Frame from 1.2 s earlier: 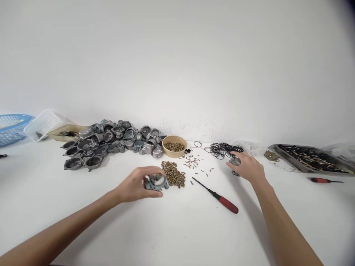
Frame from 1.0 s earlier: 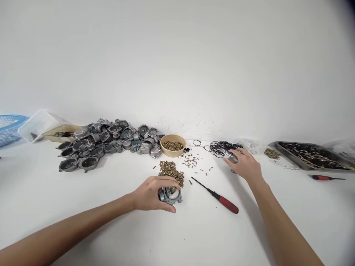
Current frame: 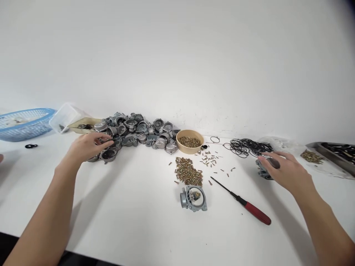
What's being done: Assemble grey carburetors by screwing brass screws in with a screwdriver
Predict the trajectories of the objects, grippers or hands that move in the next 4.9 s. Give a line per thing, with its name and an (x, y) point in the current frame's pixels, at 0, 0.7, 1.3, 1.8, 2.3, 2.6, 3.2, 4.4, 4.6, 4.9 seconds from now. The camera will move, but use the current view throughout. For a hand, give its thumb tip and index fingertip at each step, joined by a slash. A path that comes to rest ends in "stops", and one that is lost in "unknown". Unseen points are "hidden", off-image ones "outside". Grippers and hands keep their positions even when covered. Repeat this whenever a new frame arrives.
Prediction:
grey carburetor bowl cover: (109, 154) (109, 154) (109, 154) (110, 153) (111, 152) (115, 150) (185, 189) (213, 179) (210, 184) (195, 190)
black rubber O-ring: hidden hidden (194, 197) (259, 137) hidden hidden hidden hidden hidden hidden
black rubber gasket: hidden (107, 144) (200, 219) (117, 140) hidden hidden hidden hidden hidden hidden
left hand: (114, 142)/(111, 139) (115, 147)/(113, 147) (191, 222)/(205, 215) (126, 138)/(121, 136) (119, 156)/(114, 146) (120, 156)/(119, 145) (189, 203)/(186, 192) (189, 209)/(187, 188) (191, 214)/(190, 191) (191, 212)/(189, 192)
right hand: (260, 156)/(263, 154) (258, 155)/(260, 149) (208, 212)/(196, 211) (247, 159)/(244, 162) (232, 170)/(229, 173) (238, 163)/(239, 155) (202, 213)/(204, 177) (220, 187)/(216, 168) (214, 194)/(208, 174) (202, 200)/(194, 182)

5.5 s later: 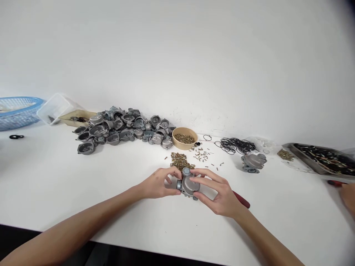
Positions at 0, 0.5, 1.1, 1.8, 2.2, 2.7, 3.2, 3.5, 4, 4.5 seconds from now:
brass screw: hidden hidden (169, 156) (196, 191) (210, 168) (198, 176) stops
brass screw: hidden hidden hidden hidden (172, 173) (173, 174) (173, 172) (176, 180) stops
left hand: (181, 193)/(182, 180) (165, 159)/(168, 159) (162, 159)/(168, 157) (194, 195)/(198, 186) (171, 171)/(172, 171) (172, 174)/(173, 178) (175, 171)/(178, 170) (178, 181)/(179, 179) (177, 180)/(180, 179) (177, 177)/(181, 176)
right hand: (197, 192)/(190, 180) (204, 177)/(196, 172) (208, 174)/(201, 170) (204, 195)/(198, 196) (215, 172)/(210, 172) (203, 178)/(199, 178) stops

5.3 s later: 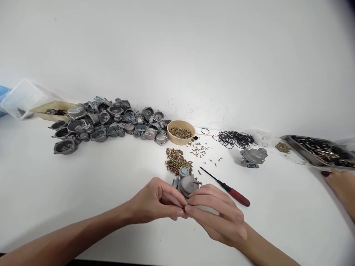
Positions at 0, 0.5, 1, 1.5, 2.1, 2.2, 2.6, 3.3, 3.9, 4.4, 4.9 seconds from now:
grey carburetor body with white float: (185, 186) (185, 186) (185, 192) stops
brass screw: (185, 210) (178, 194) (178, 194) (176, 188) (175, 187) (176, 187) (175, 186) (164, 197) (165, 206) (165, 212) (171, 182)
left hand: (186, 220)/(189, 212) (178, 196)/(177, 194) (179, 194)/(178, 194) (176, 186)/(174, 189) (176, 189)/(177, 188) (176, 189)/(178, 188) (177, 189)/(180, 184) (176, 189)/(182, 182) (173, 256)/(173, 247) (162, 209)/(165, 213) (169, 180)/(174, 181)
right hand: (192, 209)/(185, 210) (213, 181)/(204, 171) (196, 197)/(188, 181) (196, 198)/(189, 185) (195, 198)/(188, 186) (195, 198)/(188, 185) (195, 197)/(188, 185) (197, 198)/(191, 185) (200, 193)/(194, 184) stops

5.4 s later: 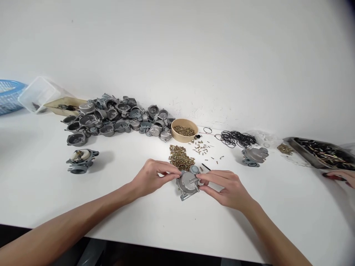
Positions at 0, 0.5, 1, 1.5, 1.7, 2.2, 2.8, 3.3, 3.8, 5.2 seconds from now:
grey carburetor body with white float: (188, 185) (189, 185) (187, 185) (187, 186) (184, 185) (179, 182) stops
grey carburetor bowl cover: (189, 183) (189, 183) (188, 186) (188, 186) (185, 185) (179, 182) stops
red-handled screwdriver: (207, 168) (207, 168) (229, 185) (241, 135) (239, 143) (218, 157) (208, 158) (207, 158) (202, 164) (201, 162)
left hand: (179, 176)/(183, 176) (178, 180)/(183, 179) (188, 198)/(196, 181) (189, 198)/(196, 179) (183, 196)/(193, 179) (183, 193)/(188, 178) stops
right hand: (202, 185)/(196, 178) (209, 170)/(206, 165) (231, 188)/(236, 186) (255, 137)/(251, 132) (256, 136)/(248, 134) (227, 149)/(219, 152) (216, 154)/(208, 156) (213, 154)/(204, 154) (210, 163)/(194, 152) (204, 168)/(191, 151)

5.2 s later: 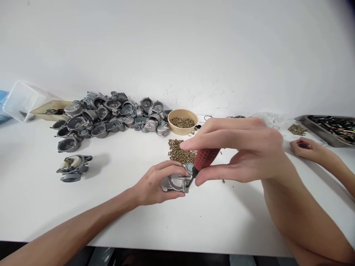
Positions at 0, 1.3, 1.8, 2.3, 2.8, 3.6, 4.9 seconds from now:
grey carburetor body with white float: (176, 183) (172, 181) (172, 180) (172, 177) (172, 179) (173, 180) (171, 182)
grey carburetor bowl cover: (177, 183) (173, 179) (173, 179) (175, 176) (176, 175) (177, 175) (174, 176)
red-handled screwdriver: (199, 166) (191, 166) (191, 163) (201, 147) (194, 167) (192, 169) (202, 180)
left hand: (185, 196)/(188, 176) (178, 187)/(181, 171) (178, 186)/(181, 171) (179, 188)/(175, 167) (176, 193)/(176, 166) (172, 182)/(177, 168) (175, 182)/(176, 169)
right hand: (203, 174)/(183, 153) (195, 159)/(178, 148) (194, 157)/(176, 151) (197, 150)/(196, 133) (191, 174)/(191, 158) (195, 173)/(170, 148) (199, 181)/(172, 180)

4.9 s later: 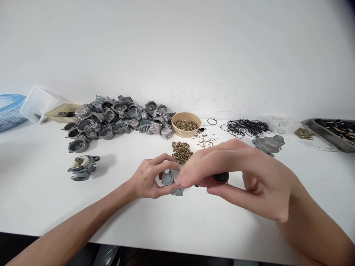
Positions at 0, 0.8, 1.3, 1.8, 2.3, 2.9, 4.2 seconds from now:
red-handled screwdriver: (204, 180) (196, 171) (198, 182) (210, 175) (216, 171) (206, 177) (227, 143)
left hand: (178, 183)/(179, 170) (176, 184)/(180, 170) (181, 184)/(180, 169) (185, 191)/(184, 172) (183, 186)/(181, 169) (185, 193)/(185, 173) (179, 183)/(178, 166)
right hand: (202, 181)/(177, 180) (202, 170)/(177, 157) (197, 183)/(174, 159) (198, 176)/(205, 134) (213, 171)/(226, 130) (206, 179)/(215, 132) (222, 142)/(239, 112)

